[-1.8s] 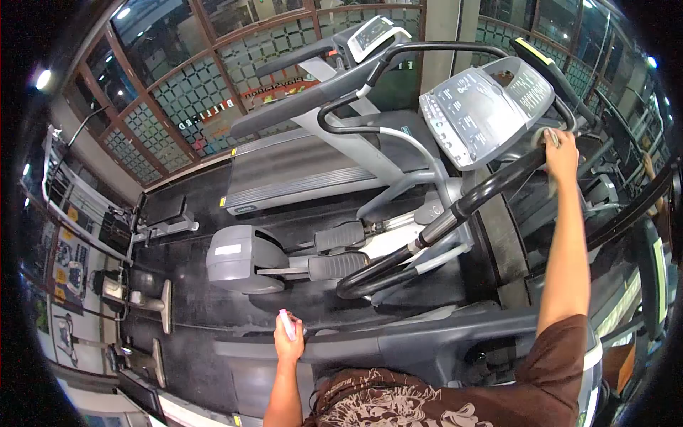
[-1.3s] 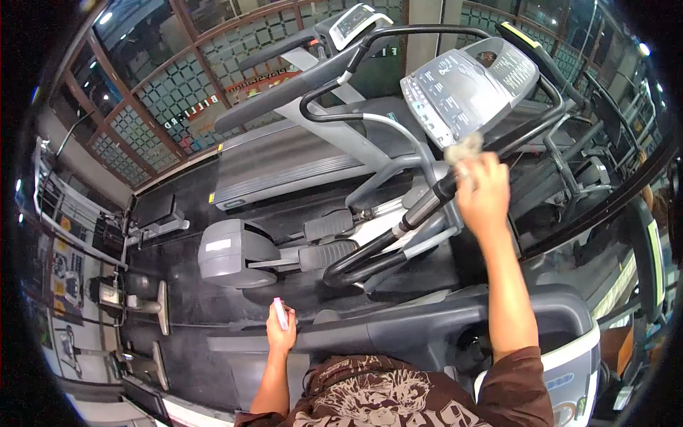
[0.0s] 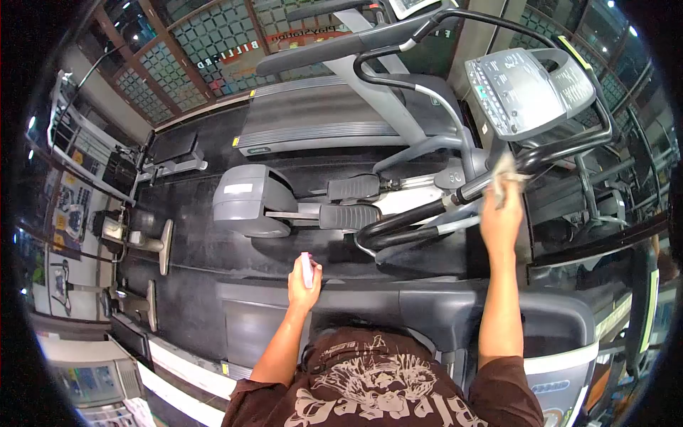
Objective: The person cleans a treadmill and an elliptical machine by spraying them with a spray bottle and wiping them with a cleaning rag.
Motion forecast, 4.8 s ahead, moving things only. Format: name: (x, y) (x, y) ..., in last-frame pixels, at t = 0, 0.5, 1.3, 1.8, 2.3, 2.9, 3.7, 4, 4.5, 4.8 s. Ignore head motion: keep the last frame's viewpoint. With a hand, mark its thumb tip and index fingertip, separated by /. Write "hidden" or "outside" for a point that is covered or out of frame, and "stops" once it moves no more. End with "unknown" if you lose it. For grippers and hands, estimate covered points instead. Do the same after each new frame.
pink and white spray bottle: (307, 270) (242, 313) (177, 370) (139, 339) (130, 286) (128, 253) (171, 224) (170, 213) (159, 210) (158, 206)
beige cleaning rag: (505, 174) (304, 314) (162, 328) (144, 288) (146, 252) (150, 234) (244, 205) (257, 212) (249, 205) (212, 209)
left hand: (320, 266)/(312, 256) (247, 311)/(236, 302) (180, 366)/(176, 361) (141, 334)/(139, 332) (132, 283)/(132, 279) (130, 253)/(132, 247) (175, 223)/(175, 219) (174, 212)/(175, 209) (162, 211)/(163, 208) (161, 208)/(163, 204)
right hand: (490, 187)/(499, 177) (302, 310)/(302, 295) (157, 315)/(154, 314) (142, 280)/(142, 284) (148, 238)/(145, 240) (154, 216)/(150, 217) (251, 191)/(243, 191) (255, 204)/(256, 205) (239, 212)/(249, 205) (209, 218)/(212, 211)

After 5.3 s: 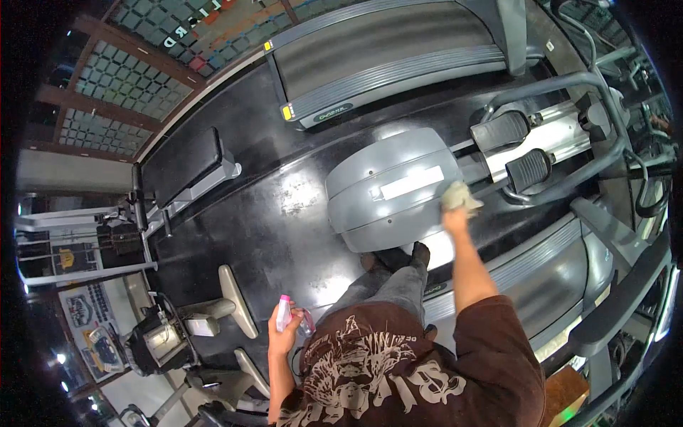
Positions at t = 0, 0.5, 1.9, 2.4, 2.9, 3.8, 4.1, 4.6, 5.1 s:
pink and white spray bottle: (288, 314) (286, 309) (298, 301) (345, 287) (368, 316) (399, 208) (401, 218) (403, 214) (405, 214)
beige cleaning rag: (459, 199) (431, 215) (396, 237) (450, 205) (433, 185) (429, 192) (431, 190) (460, 195) (432, 219)
left hand: (300, 314)/(293, 302) (298, 309)/(290, 297) (310, 300)/(303, 289) (358, 283)/(347, 273) (368, 301)/(360, 302) (407, 200)/(404, 200) (405, 208)/(405, 209) (403, 205)/(400, 204) (414, 208)/(411, 213)
right hand: (447, 206)/(455, 197) (439, 216)/(442, 216) (405, 256)/(395, 240) (442, 217)/(444, 206) (434, 201)/(439, 185) (428, 204)/(436, 186) (425, 204)/(437, 183) (463, 201)/(465, 187) (443, 229)/(436, 218)

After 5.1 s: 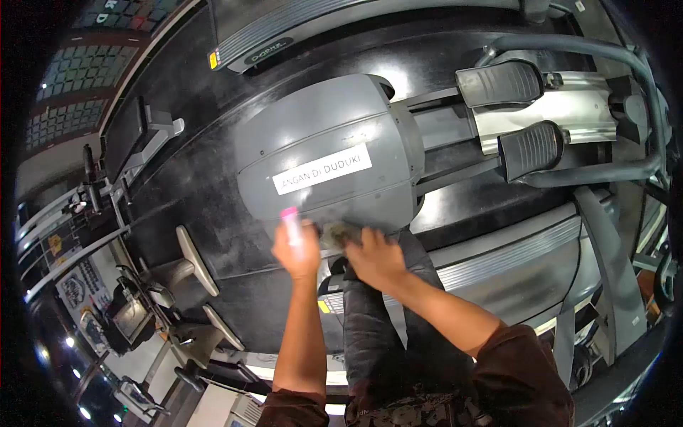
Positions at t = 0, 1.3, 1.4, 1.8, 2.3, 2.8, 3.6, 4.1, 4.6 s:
pink and white spray bottle: (293, 230) (310, 284) (308, 280) (296, 269) (298, 263) (293, 272) (295, 270) (296, 271) (298, 282)
beige cleaning rag: (340, 235) (295, 228) (300, 233) (274, 242) (263, 237) (274, 210) (347, 199) (284, 266) (277, 221)
left hand: (307, 221)/(305, 225) (308, 278)/(307, 276) (303, 274)/(304, 272) (292, 259)/(294, 259) (294, 256)/(295, 257) (289, 265)/(290, 266) (292, 263)/(292, 264) (292, 264)/(294, 264) (296, 275)/(297, 274)
right hand: (356, 252)/(347, 235) (314, 233)/(291, 220) (317, 239)/(295, 230) (284, 245)/(265, 241) (265, 240)/(261, 235) (279, 223)/(280, 213) (349, 213)/(346, 209) (285, 266)/(285, 264) (288, 228)/(271, 221)

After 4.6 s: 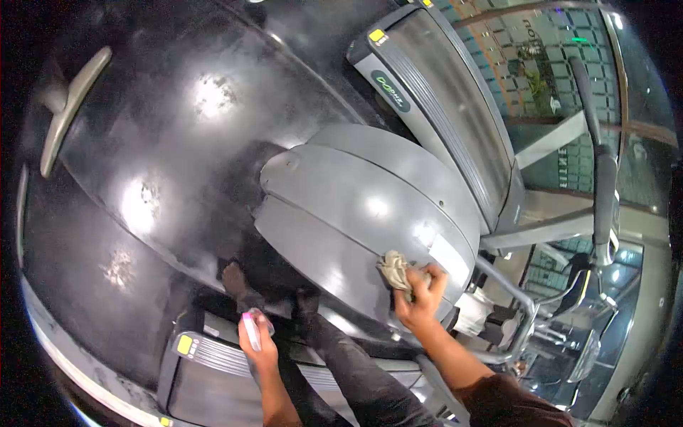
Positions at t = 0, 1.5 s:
pink and white spray bottle: (254, 329) (499, 237)
beige cleaning rag: (398, 272) (474, 270)
left hand: (260, 318)/(256, 316) (499, 235)/(498, 229)
right hand: (399, 287)/(409, 270) (477, 270)/(480, 265)

